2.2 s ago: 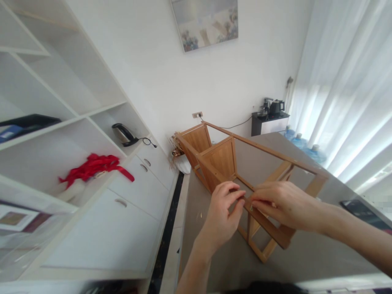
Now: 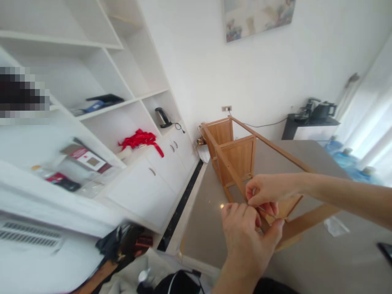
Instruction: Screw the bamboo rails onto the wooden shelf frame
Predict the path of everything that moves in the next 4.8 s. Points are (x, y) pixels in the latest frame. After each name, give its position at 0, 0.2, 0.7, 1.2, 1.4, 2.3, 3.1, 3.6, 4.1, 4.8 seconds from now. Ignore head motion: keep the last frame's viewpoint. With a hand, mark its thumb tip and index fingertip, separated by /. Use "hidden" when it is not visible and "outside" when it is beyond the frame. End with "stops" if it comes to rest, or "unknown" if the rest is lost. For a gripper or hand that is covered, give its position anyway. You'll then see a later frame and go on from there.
bamboo shelf frame: (252, 170) (259, 167) (271, 167) (270, 166) (270, 165) (273, 164) (273, 164) (274, 163) (274, 163) (263, 169)
small metal hex key: (262, 210) (263, 210) (272, 214) (270, 214) (269, 213) (267, 211) (260, 214) (259, 210) (261, 211) hidden
left hand: (277, 223)/(262, 232) (275, 217)/(268, 229) (276, 217)/(278, 222) (271, 219)/(273, 227) (270, 221)/(272, 226) (271, 217)/(259, 211) (264, 223)/(263, 214) (264, 222)/(265, 211) (270, 222)/(265, 214) (266, 205)/(264, 202)
right hand: (253, 208)/(255, 208) (254, 208)/(256, 208) (259, 208)/(260, 210) (258, 205)/(258, 208) (256, 205)/(255, 204) (256, 203)/(255, 198) (253, 202)/(254, 200) (250, 193)/(254, 198) (253, 192)/(256, 197) (259, 205)/(266, 212)

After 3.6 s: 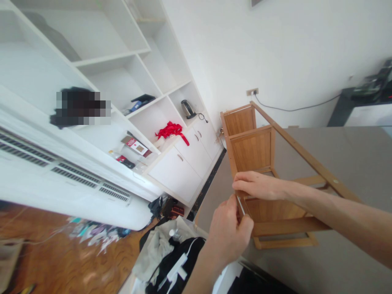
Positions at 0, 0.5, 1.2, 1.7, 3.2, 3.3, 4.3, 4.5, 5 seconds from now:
bamboo shelf frame: (267, 162) (265, 161) (253, 167) (253, 165) (238, 166) (237, 166) (231, 173) (229, 173) (227, 172)
small metal hex key: (241, 205) (242, 206) hidden hidden (282, 184) (272, 184) (276, 197) hidden hidden
left hand: (242, 217)/(247, 207) (245, 217)/(246, 210) (244, 202)/(251, 198) (251, 205)/(256, 199) (204, 184)/(205, 188) (204, 183)/(201, 178) (271, 231)/(259, 237) stops
right hand: (235, 188)/(240, 193) (238, 188)/(241, 193) (244, 200)/(250, 208) (254, 205)/(257, 213) (285, 179)/(287, 183) (274, 180)/(276, 187) (266, 195)/(271, 203) stops

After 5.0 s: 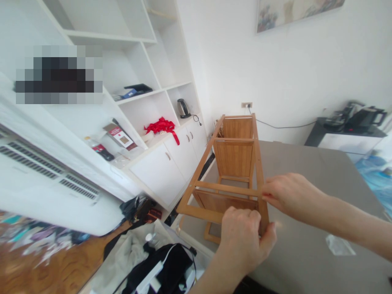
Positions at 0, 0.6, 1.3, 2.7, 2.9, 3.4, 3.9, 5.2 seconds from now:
bamboo shelf frame: (232, 170) (228, 171) (222, 170) (237, 192) (228, 196) (228, 195) (229, 194) (219, 189)
left hand: (272, 226)/(259, 232) (275, 242)/(257, 230) (267, 238)/(260, 229) (289, 211)/(279, 208) (290, 178)/(285, 169) (288, 170)/(281, 169) (293, 169)/(283, 169) (292, 161)/(282, 163)
right hand: (266, 193)/(271, 201) (268, 198)/(276, 209) (266, 201)/(271, 214) (330, 180)/(332, 186) (315, 176)/(322, 180) (315, 176)/(323, 178) (334, 151)/(329, 155) (314, 161)/(315, 165)

